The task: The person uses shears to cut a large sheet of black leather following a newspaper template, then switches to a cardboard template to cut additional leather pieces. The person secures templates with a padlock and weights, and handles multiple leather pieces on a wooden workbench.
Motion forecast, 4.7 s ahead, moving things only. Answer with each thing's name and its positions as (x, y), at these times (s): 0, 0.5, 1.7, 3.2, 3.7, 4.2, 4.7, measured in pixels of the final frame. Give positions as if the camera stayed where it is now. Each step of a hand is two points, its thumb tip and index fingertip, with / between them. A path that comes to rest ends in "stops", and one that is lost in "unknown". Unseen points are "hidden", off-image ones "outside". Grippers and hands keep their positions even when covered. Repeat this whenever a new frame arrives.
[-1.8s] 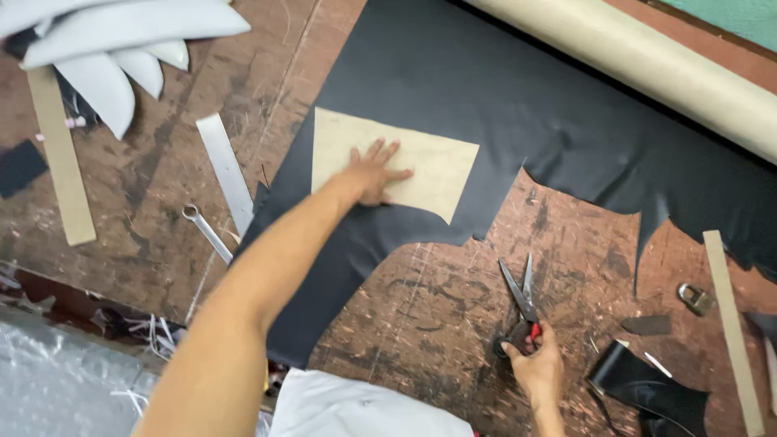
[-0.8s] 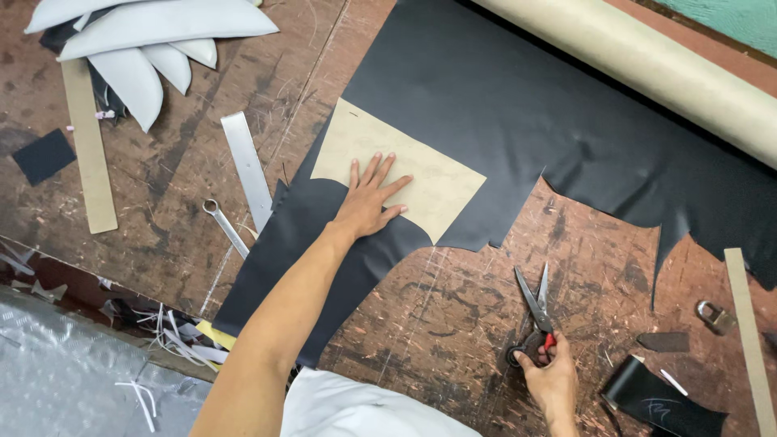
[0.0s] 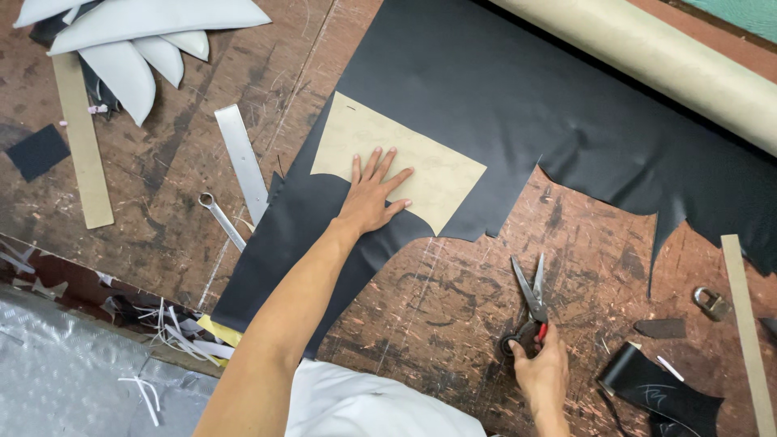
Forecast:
red and black handled shears: (535, 311) (525, 320) (525, 320) (525, 320) (525, 320) (540, 348) (533, 359)
metal padlock: (710, 303) (710, 303) (710, 303) (458, 203) (460, 195) stops
flat dark metal weight: (660, 328) (660, 328) (702, 350) (429, 198) (405, 162) stops
left hand: (408, 205)/(412, 170) (413, 208)/(417, 172) (428, 267)/(419, 243) (399, 210)/(385, 181) (397, 211)/(385, 183) (470, 213)/(478, 179) (468, 208)/(486, 192)
right hand: (511, 346)/(548, 323) (566, 366)/(588, 357) (732, 305)/(731, 312) (443, 175)/(455, 169) (513, 254)/(524, 247) (516, 360)/(551, 352) (500, 361)/(532, 350)

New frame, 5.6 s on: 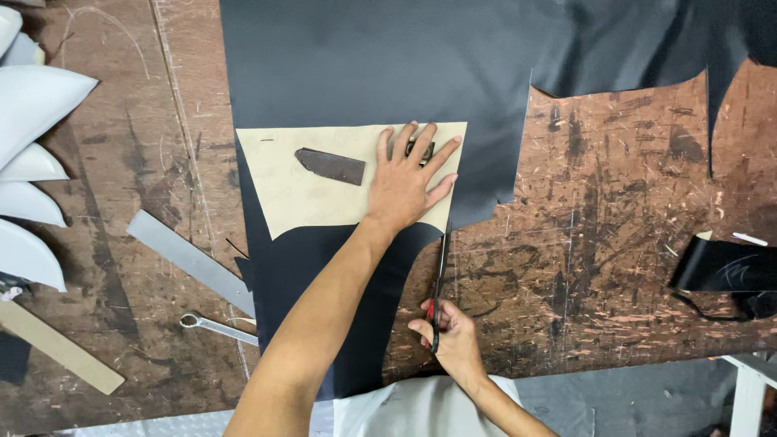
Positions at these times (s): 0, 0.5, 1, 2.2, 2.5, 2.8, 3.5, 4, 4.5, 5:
red and black handled shears: (439, 289) (437, 286) (438, 273) (447, 245) (451, 226) (452, 224) (458, 204) (472, 220) (503, 261) (505, 257)
left hand: (454, 176)/(459, 136) (450, 173)/(460, 137) (448, 172)/(458, 138) (444, 168)/(459, 136) (445, 166)/(458, 135) (445, 165)/(457, 133) (446, 166)/(459, 133) (447, 171)/(457, 137) (430, 241)/(439, 214) (435, 240)/(441, 214)
right hand: (411, 323)/(421, 310) (408, 320)/(421, 312) (408, 305)/(422, 297) (416, 277)/(428, 273) (420, 260)/(431, 256) (421, 255)/(432, 252) (426, 232)/(437, 224) (465, 265)/(462, 256) (523, 307)/(516, 288) (525, 305)/(523, 291)

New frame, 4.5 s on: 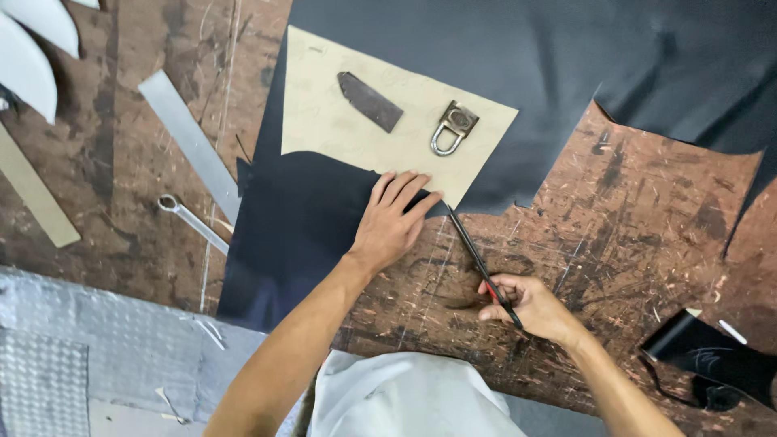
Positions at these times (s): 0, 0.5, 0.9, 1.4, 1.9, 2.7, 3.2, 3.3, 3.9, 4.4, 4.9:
red and black handled shears: (481, 267) (484, 264) (487, 255) (494, 234) (502, 221) (496, 207) (481, 199) (480, 198) (459, 221) (455, 225) (491, 168)
left hand: (418, 218)/(438, 193) (424, 218)/(440, 194) (427, 212)/(436, 187) (426, 210)/(433, 174) (424, 207)/(426, 166) (413, 207)/(382, 167) (415, 208)/(379, 167) (415, 209)/(379, 167) (396, 199)/(377, 165) stops
right hand: (482, 316)/(482, 297) (484, 316)/(488, 303) (490, 308)/(493, 292) (512, 290)/(512, 272) (524, 270)/(526, 250) (522, 252)/(523, 233) (508, 245)/(511, 224) (504, 245)/(508, 223) (473, 269)/(478, 254) (465, 277)/(468, 263) (525, 206)/(526, 186)

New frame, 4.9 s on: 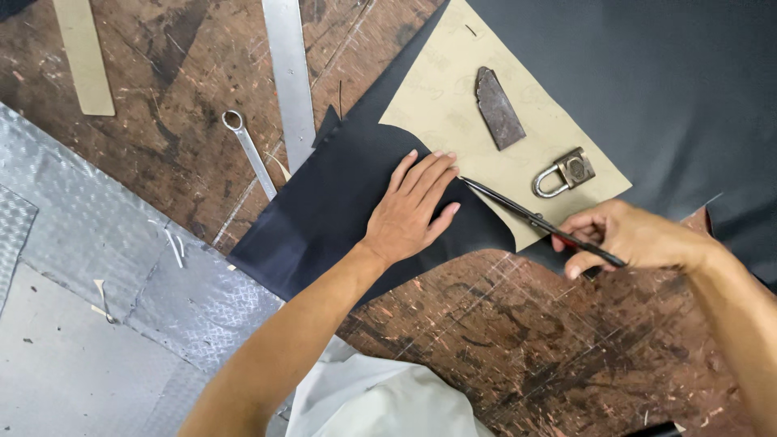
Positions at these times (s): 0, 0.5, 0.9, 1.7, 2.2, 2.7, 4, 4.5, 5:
red and black handled shears: (540, 222) (551, 202) (531, 225) (501, 223) (493, 211) (484, 195) (479, 144) (479, 136) (549, 269)
black leather piece with beige backing: (338, 209) (338, 209) (338, 209) (338, 209) (338, 209) (338, 209) (338, 209) (338, 209) (323, 219)
left hand: (454, 206)/(453, 168) (454, 205)/(452, 168) (454, 206)/(452, 161) (452, 203)/(439, 148) (416, 160)/(419, 123) (420, 160)/(406, 113) (423, 158)/(389, 93) (423, 158)/(385, 90) (392, 148)/(413, 114)
right hand: (562, 275)/(557, 251) (578, 253)/(579, 221) (551, 275)/(549, 252) (509, 276)/(512, 257) (502, 265)/(504, 245) (493, 248)/(494, 231) (500, 189)/(502, 175) (500, 183)/(497, 166) (527, 301)/(537, 290)

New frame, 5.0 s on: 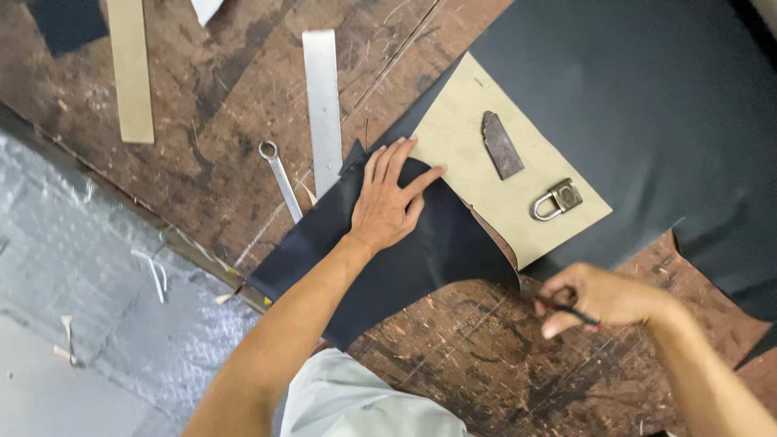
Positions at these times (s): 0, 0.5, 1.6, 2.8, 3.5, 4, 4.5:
red and black handled shears: (552, 303) (409, 319) (358, 237) (353, 205) (356, 202) (363, 191) (374, 176)
black leather piece with beige backing: (370, 261) (322, 242) (311, 180) (296, 169) stops
left hand: (417, 195)/(439, 169) (424, 243)/(421, 183) (384, 134)/(398, 121) (376, 141)/(376, 138) (374, 142)/(376, 138) stops
right hand: (536, 332)/(541, 321) (384, 355)/(405, 346) (323, 262)/(330, 256) (312, 219)/(322, 222) (310, 215)/(322, 219) (317, 206)/(329, 211) (330, 193)/(339, 196)

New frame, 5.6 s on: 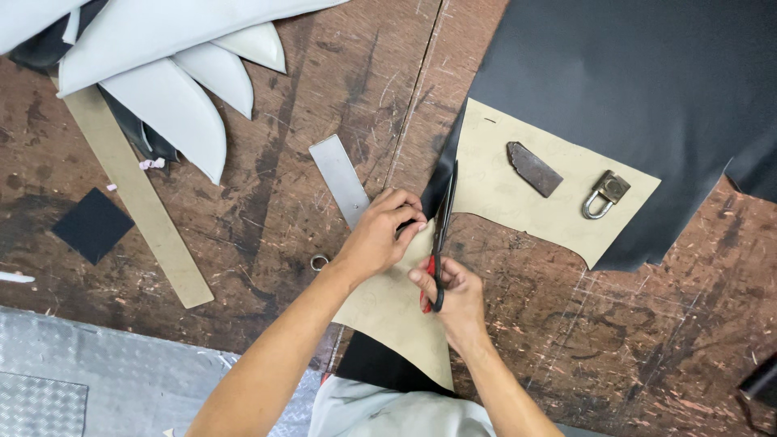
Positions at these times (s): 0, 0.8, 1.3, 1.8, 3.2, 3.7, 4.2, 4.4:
red and black handled shears: (441, 238) (453, 207) (456, 192) (457, 181) (699, 209) (721, 183) (698, 176) (707, 171)
black leather piece with beige backing: (391, 310) (398, 309) (397, 308) (398, 312) (429, 279) stops
left hand: (420, 228)/(421, 219) (421, 232)/(421, 223) (420, 235)/(422, 225) (423, 232)/(422, 227) (639, 185)/(636, 156) (641, 182)/(630, 166) stops
right hand: (412, 274)/(419, 268) (425, 238)/(429, 236) (431, 222)/(434, 222) (433, 209)/(438, 209) (719, 245)/(688, 239) (753, 220)/(726, 201) (730, 218)/(709, 194) (734, 212)/(708, 189)

